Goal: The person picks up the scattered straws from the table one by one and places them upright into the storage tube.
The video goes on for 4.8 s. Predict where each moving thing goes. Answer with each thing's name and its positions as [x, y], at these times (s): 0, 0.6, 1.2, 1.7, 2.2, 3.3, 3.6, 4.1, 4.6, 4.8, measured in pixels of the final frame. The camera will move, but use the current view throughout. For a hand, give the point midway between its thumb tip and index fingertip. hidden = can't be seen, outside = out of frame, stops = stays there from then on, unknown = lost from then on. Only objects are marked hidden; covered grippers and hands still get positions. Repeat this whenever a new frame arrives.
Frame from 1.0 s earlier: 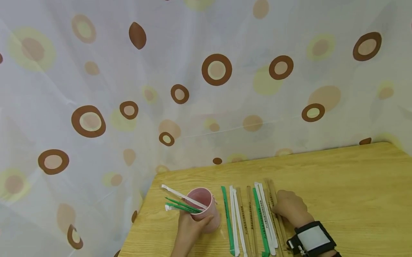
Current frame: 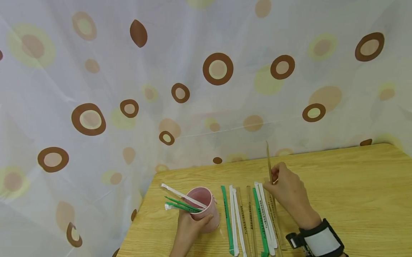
brown paper-wrapped straw: [271, 178] [267, 174] [263, 173] [242, 182] [210, 180] [182, 201] stops
right hand: [272, 176] [270, 171] [266, 172] [245, 180] [216, 181] [196, 203] [197, 199] [239, 183] [273, 204] [275, 205]

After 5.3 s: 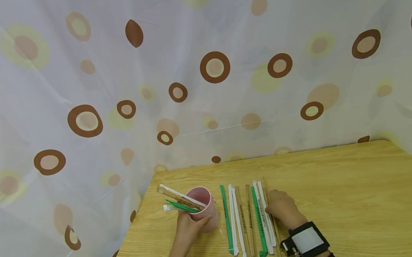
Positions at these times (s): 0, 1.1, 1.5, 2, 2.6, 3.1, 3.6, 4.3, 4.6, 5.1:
brown paper-wrapped straw: [270, 208] [264, 175] [260, 173] [256, 172] [212, 162] [179, 175] [180, 189] [182, 199] stops
right hand: [273, 205] [265, 176] [262, 172] [259, 172] [217, 166] [194, 178] [192, 190] [214, 183] [244, 187] [268, 201]

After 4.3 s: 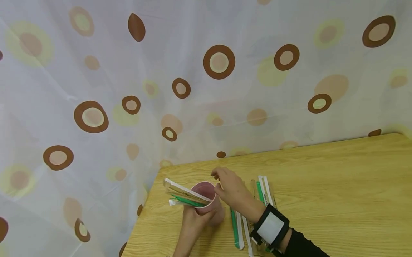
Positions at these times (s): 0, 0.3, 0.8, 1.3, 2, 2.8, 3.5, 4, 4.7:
brown paper-wrapped straw: [274, 202] [274, 202] [274, 202] [274, 213] [273, 211] [275, 211] [268, 180] [264, 171] [260, 167]
right hand: [219, 178] [249, 183] [274, 197] [274, 201] [273, 197] [276, 193] [267, 167] [265, 161] [262, 161]

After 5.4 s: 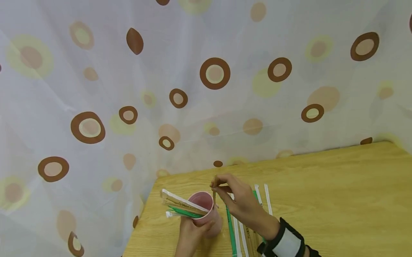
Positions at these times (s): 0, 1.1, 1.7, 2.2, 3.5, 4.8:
brown paper-wrapped straw: [214, 193] [188, 197] stops
white paper-wrapped straw: [269, 204] [269, 204] [269, 204] [271, 209] [266, 171] [232, 176]
right hand: [220, 185] [199, 196] [271, 196] [275, 204] [268, 173] [235, 180]

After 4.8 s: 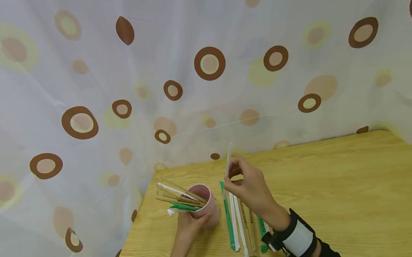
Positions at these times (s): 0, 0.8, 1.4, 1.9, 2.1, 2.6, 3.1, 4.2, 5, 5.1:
white paper-wrapped straw: [227, 171] [198, 184] [188, 191] [182, 201] stops
white wrapped straw with printed text: [256, 191] [256, 191] [256, 191] [256, 191] [256, 191] [256, 191] [261, 209] [260, 203] [257, 180] [255, 176]
right hand: [231, 173] [204, 186] [198, 191] [195, 203] [194, 200] [220, 180] [264, 193] [263, 193] [257, 169] [257, 167]

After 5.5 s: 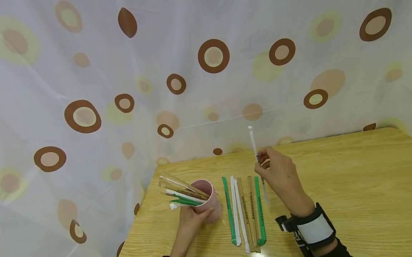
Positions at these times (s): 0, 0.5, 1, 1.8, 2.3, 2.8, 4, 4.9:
white wrapped straw with printed text: [259, 166] [259, 166] [258, 166] [218, 168] [200, 172] [197, 176] [188, 187] [186, 192]
right hand: [259, 159] [260, 159] [258, 159] [222, 167] [204, 171] [202, 177] [198, 188] [233, 171]

